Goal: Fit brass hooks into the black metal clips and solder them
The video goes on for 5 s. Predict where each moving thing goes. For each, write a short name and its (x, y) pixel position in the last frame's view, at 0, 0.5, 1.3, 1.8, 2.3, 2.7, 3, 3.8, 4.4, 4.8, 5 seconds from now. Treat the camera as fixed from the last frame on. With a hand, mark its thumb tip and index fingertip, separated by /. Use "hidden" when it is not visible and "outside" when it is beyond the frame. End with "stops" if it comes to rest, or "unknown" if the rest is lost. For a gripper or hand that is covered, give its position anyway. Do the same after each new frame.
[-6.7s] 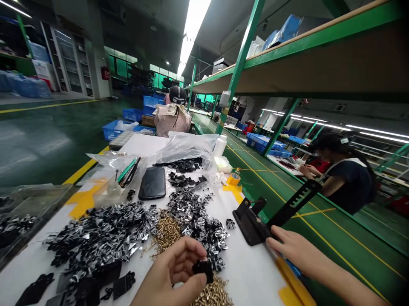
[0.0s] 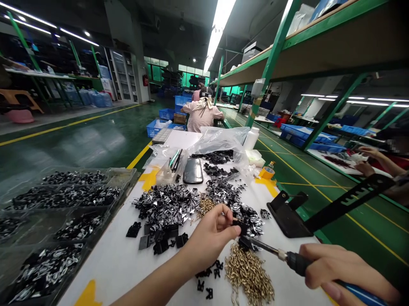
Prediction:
blue-handled soldering iron: hidden (314, 243) (321, 256) (309, 237) stops
black metal clip: (239, 226) (231, 213) (226, 209) (223, 209) (232, 216) (234, 213) (232, 213) (214, 199) (214, 199) (219, 204) (223, 208)
small shiny pronged metal piece: hidden hidden hidden hidden hidden hidden hidden hidden (240, 187) (240, 194) (240, 197)
left hand: (242, 228)/(231, 225) (234, 212)/(225, 210) (230, 210)/(226, 203) (222, 211)/(219, 197) (229, 223)/(235, 210) (233, 220)/(236, 207) (231, 222)/(234, 208) (219, 202)/(217, 196) (219, 203)/(216, 196) (225, 208)/(222, 200) (229, 214)/(226, 202)

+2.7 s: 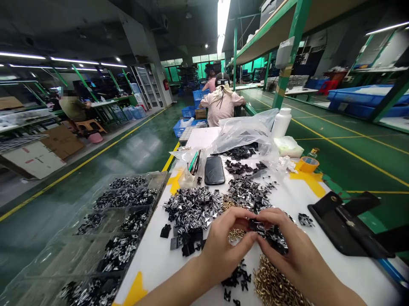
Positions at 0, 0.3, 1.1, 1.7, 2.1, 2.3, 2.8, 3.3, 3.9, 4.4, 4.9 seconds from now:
black metal clip: (256, 226) (253, 225) (232, 206) (232, 206) (239, 212) (243, 217) (248, 219) (247, 213) (245, 212) (246, 212) (251, 218)
small shiny pronged metal piece: hidden hidden hidden (267, 185) (265, 199) (264, 205) (252, 221) (249, 214) (248, 212) (249, 212) (253, 218)
left hand: (254, 234)/(257, 219) (252, 235)/(255, 220) (238, 211)/(236, 202) (238, 212)/(235, 202) (245, 218)/(242, 207) (250, 224)/(247, 210) (254, 229)/(254, 211) (249, 222)/(248, 206) (247, 219)/(245, 204) (246, 220)/(247, 205) (250, 227)/(252, 210)
right hand: (263, 238)/(257, 222) (263, 235)/(256, 223) (272, 193)/(267, 188) (265, 188)/(266, 184) (270, 201)/(267, 198) (268, 210)/(264, 205) (263, 221)/(255, 218) (263, 222)/(253, 214) (259, 224)/(253, 213) (261, 223)/(256, 216) (261, 226)/(256, 221)

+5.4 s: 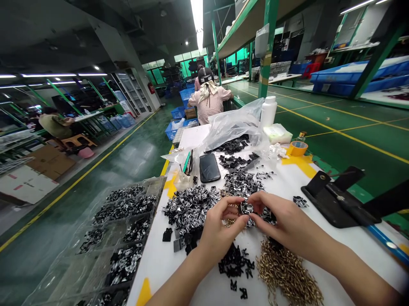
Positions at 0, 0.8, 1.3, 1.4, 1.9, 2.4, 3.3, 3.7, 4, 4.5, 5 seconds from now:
black metal clip: (245, 208) (244, 205) (243, 206) (242, 206) (241, 205) (243, 207) (239, 207) (238, 209) (238, 209) (238, 210) (236, 207)
small shiny pronged metal piece: (247, 208) (245, 205) (245, 206) (245, 206) (245, 204) (246, 207) hidden hidden hidden (239, 211) (239, 206)
left hand: (247, 217)/(244, 203) (245, 215)/(243, 199) (245, 217)/(243, 197) (244, 216)/(240, 194) (243, 215)/(242, 196) (244, 216)/(242, 195) (238, 208)/(243, 203) (237, 210)/(242, 201) (236, 210)/(241, 202) (237, 212)/(237, 207) (233, 213)/(239, 203)
right hand: (256, 214)/(251, 210) (255, 212)/(247, 204) (255, 212)/(247, 203) (256, 212)/(247, 204) (256, 211)/(245, 203) (255, 213)/(242, 200) (253, 218)/(239, 210) (252, 218)/(237, 208) (253, 221)/(239, 215) (251, 218)/(239, 208) (253, 216)/(241, 212)

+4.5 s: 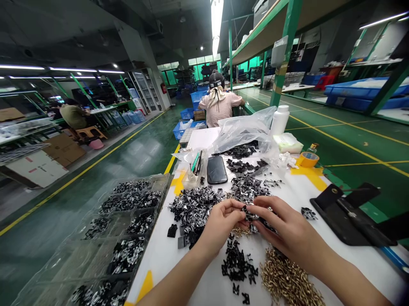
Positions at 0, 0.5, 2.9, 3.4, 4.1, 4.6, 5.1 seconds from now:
blue-handled soldering iron: (380, 244) (380, 244) outside (370, 293) (345, 284) (349, 288) (344, 292)
black metal clip: (247, 212) (246, 209) (250, 212) (258, 223) (260, 227) (261, 229) (261, 232)
left hand: (246, 214)/(246, 210) (242, 215)/(249, 206) (255, 219)/(254, 204) (259, 232)/(260, 214) (259, 238)/(263, 221) (260, 239)/(264, 221) (262, 242)/(266, 223)
right hand: (260, 222)/(248, 210) (262, 219)/(251, 214) (388, 271)/(373, 252) outside/(349, 299) (351, 294)/(335, 298) (357, 298)/(344, 303) (351, 303)/outside

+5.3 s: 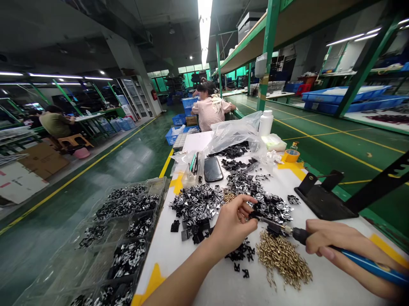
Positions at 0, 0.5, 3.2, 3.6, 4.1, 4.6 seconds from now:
blue-handled soldering iron: (313, 240) (314, 240) (352, 216) (348, 209) stops
black metal clip: (254, 213) (255, 214) (251, 206) (243, 202) (230, 190) (236, 196)
left hand: (256, 222)/(259, 205) (255, 223)/(260, 208) (252, 213)/(258, 207) (242, 204)/(249, 201) (234, 193)/(230, 187) (242, 198)/(237, 194)
right hand: (320, 252)/(311, 259) (322, 249)/(316, 261) (335, 196)/(326, 188) (264, 191)/(261, 192) (249, 233)/(250, 237) (249, 237)/(249, 241)

